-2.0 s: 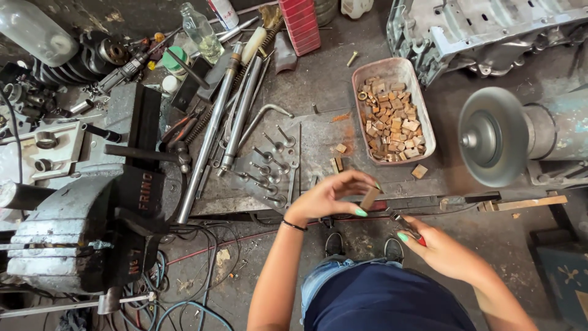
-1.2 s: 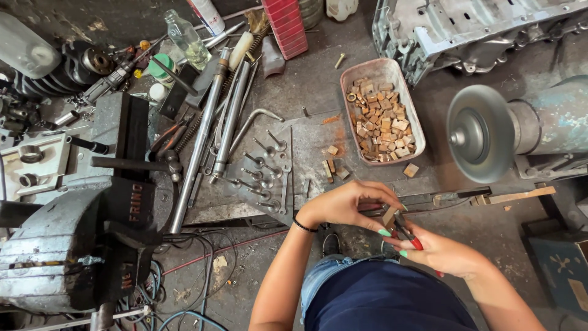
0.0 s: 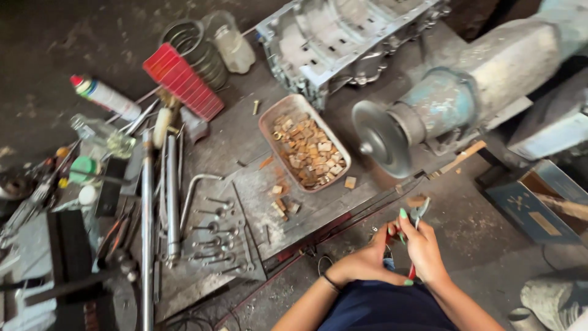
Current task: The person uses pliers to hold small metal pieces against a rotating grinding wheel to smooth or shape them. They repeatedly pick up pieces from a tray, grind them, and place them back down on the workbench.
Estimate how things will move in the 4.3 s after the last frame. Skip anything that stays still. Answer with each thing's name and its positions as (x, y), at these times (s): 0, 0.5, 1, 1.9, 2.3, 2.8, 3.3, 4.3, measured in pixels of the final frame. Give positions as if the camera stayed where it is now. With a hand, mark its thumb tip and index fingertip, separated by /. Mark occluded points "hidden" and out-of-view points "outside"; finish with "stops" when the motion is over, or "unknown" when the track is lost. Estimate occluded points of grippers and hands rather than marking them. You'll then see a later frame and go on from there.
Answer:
red-handled pliers: (413, 234) (391, 233) (323, 255) (254, 179) (256, 173) (258, 173) (262, 183) (262, 183)
short rusty metal piece: (416, 201) (398, 204) (327, 229) hidden hidden (302, 211) (313, 215) (320, 213)
long rusty metal strip: (279, 211) (279, 211) (279, 211) (279, 211) (279, 211) (279, 211) (278, 210) (406, 226)
left hand: (406, 282)/(396, 222) (390, 280)/(368, 234) (323, 309)/(299, 260) (244, 202)/(235, 199) (248, 188)/(243, 186) (254, 189)/(242, 184) (284, 224)/(272, 197) (405, 252)/(399, 210)
right hand: (402, 213)/(393, 229) (386, 234)/(384, 230) (325, 231)/(321, 226) (284, 227)/(276, 216) (285, 220)/(273, 207) (308, 223)/(297, 211) (322, 228)/(316, 214) (414, 219)/(401, 216)

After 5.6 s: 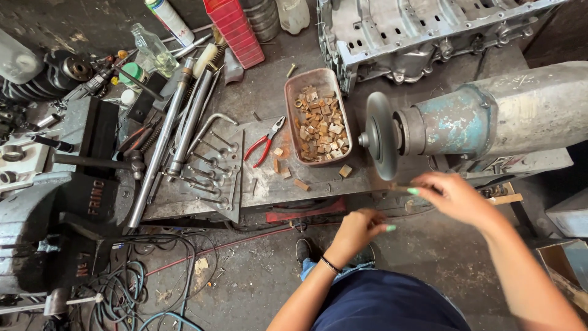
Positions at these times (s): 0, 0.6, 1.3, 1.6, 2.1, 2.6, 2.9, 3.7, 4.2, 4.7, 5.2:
long rusty metal strip: (401, 188) (406, 175) (407, 214) (399, 196) (388, 191) (394, 193) (394, 202) (395, 190) (390, 189) (391, 192) (389, 197)
left hand: (392, 229)/(385, 222) (380, 250)/(373, 250) (409, 224)/(414, 224) (401, 212)/(396, 193) (382, 228)/(380, 214) (381, 229)/(374, 215) (399, 216)/(398, 205) (403, 194)/(394, 212) (398, 197)/(391, 196) (393, 204)/(386, 201) (384, 203)/(383, 202)
right hand: (417, 195)/(409, 186) (412, 178)/(421, 186) (412, 228)/(404, 226) (400, 204)/(390, 205) (389, 197)/(378, 205) (395, 207)/(391, 210) (398, 217)/(398, 212) (401, 203)/(401, 208) (385, 206)/(383, 206) (390, 207)/(392, 220) (378, 220)/(373, 205)

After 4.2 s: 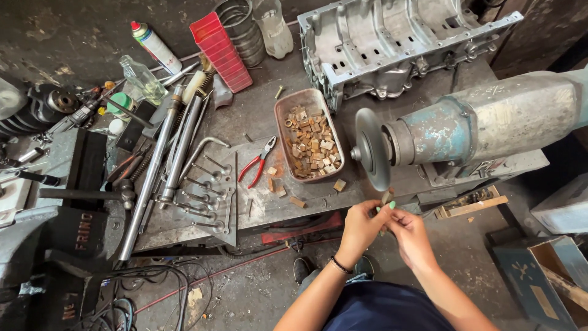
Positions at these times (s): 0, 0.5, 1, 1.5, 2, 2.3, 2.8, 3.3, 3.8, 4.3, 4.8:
long rusty metal strip: (385, 200) (387, 203) (385, 208) (383, 228) (395, 218) (401, 221) (386, 208) (382, 199) (390, 212) (393, 223) (385, 219)
left hand: (394, 207)/(387, 206) (390, 214)/(383, 212) (382, 214)/(380, 213) (374, 225)/(368, 243) (390, 227)/(385, 216) (394, 229)/(390, 220) (377, 218)/(375, 212) (371, 208)/(371, 206) (380, 219)/(378, 221) (384, 227)/(376, 226) (376, 222)/(375, 214)
right hand: (381, 217)/(380, 217) (387, 218)/(390, 231) (377, 232)/(371, 217) (395, 229)/(390, 227) (408, 212)/(407, 224) (405, 227)/(399, 212) (399, 213)/(395, 203) (392, 204)/(401, 201) (393, 234)/(391, 232) (404, 225)/(401, 214) (400, 218)/(392, 211)

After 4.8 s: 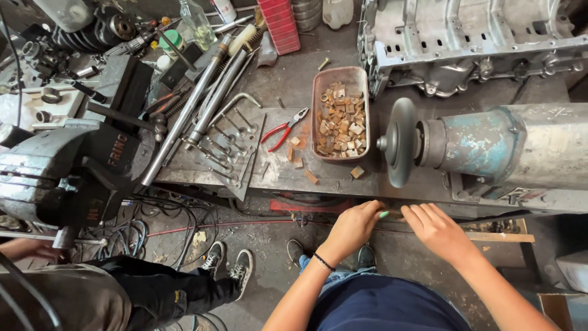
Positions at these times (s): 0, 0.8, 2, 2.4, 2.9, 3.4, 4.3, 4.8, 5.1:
long rusty metal strip: (393, 214) (402, 191) (378, 222) (369, 223) (389, 195) (393, 192) (389, 190) (399, 217) (401, 216)
left hand: (382, 214)/(385, 206) (389, 242)/(381, 239) (385, 230)/(388, 223) (369, 235)/(373, 227) (385, 208)/(391, 204) (389, 202)/(396, 197) (385, 201)/(394, 194) (393, 223)/(401, 221) (398, 227)/(395, 213)
right hand: (409, 218)/(403, 209) (425, 193)/(421, 188) (401, 234)/(396, 224) (383, 234)/(376, 220) (382, 198)/(383, 191) (392, 198)/(384, 196) (387, 199)/(380, 195) (407, 225)/(403, 205) (413, 214)/(412, 204)

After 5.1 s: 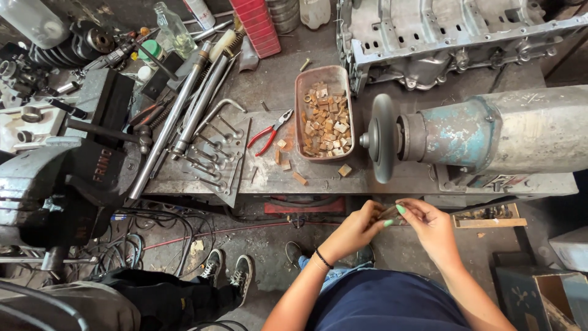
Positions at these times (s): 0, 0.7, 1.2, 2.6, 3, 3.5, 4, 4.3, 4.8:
long rusty metal strip: (390, 212) (376, 207) (371, 214) (377, 193) (375, 186) (378, 187) (378, 187) (367, 191) (378, 194)
left hand: (387, 224)/(383, 210) (368, 210)/(369, 203) (355, 204)/(352, 214) (363, 182)/(363, 195) (364, 177)/(370, 187) (364, 177)/(368, 187) (361, 176)/(369, 187) (353, 185)/(360, 187) (361, 186)/(367, 187)
right hand: (401, 209)/(400, 200) (387, 219)/(389, 210) (375, 223)/(380, 221) (380, 202)/(378, 202) (382, 192)/(383, 197) (379, 190)/(399, 211) (384, 190)/(398, 209) (366, 211)/(378, 214) (377, 201)/(379, 197)

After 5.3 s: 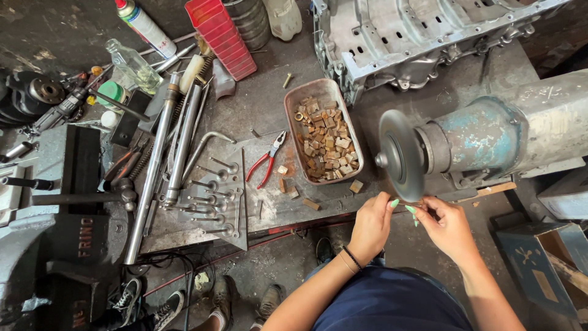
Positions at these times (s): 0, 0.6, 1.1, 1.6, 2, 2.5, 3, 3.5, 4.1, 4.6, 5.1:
long rusty metal strip: (411, 204) (406, 207) (407, 206) (407, 211) (403, 213) (404, 212) (288, 197) (231, 169) (202, 162) (297, 143) hidden
left hand: (392, 202)/(392, 201) (389, 205)/(389, 200) (390, 205)/(391, 202) (400, 216)/(396, 208) (396, 218)/(394, 213) (398, 215)/(395, 212) (284, 203)/(284, 194) (226, 181)/(220, 177) (200, 169)/(193, 168) (302, 144)/(293, 146) (335, 204)/(328, 191)
right hand: (413, 207)/(417, 213) (409, 211)/(411, 215) (409, 211)/(409, 211) (414, 217)/(412, 217) (506, 190)/(497, 205) (523, 176)/(502, 181) (491, 193)/(484, 220) (450, 244)/(472, 262) (445, 267)/(466, 277) (453, 266)/(462, 278) (494, 269)/(497, 268)

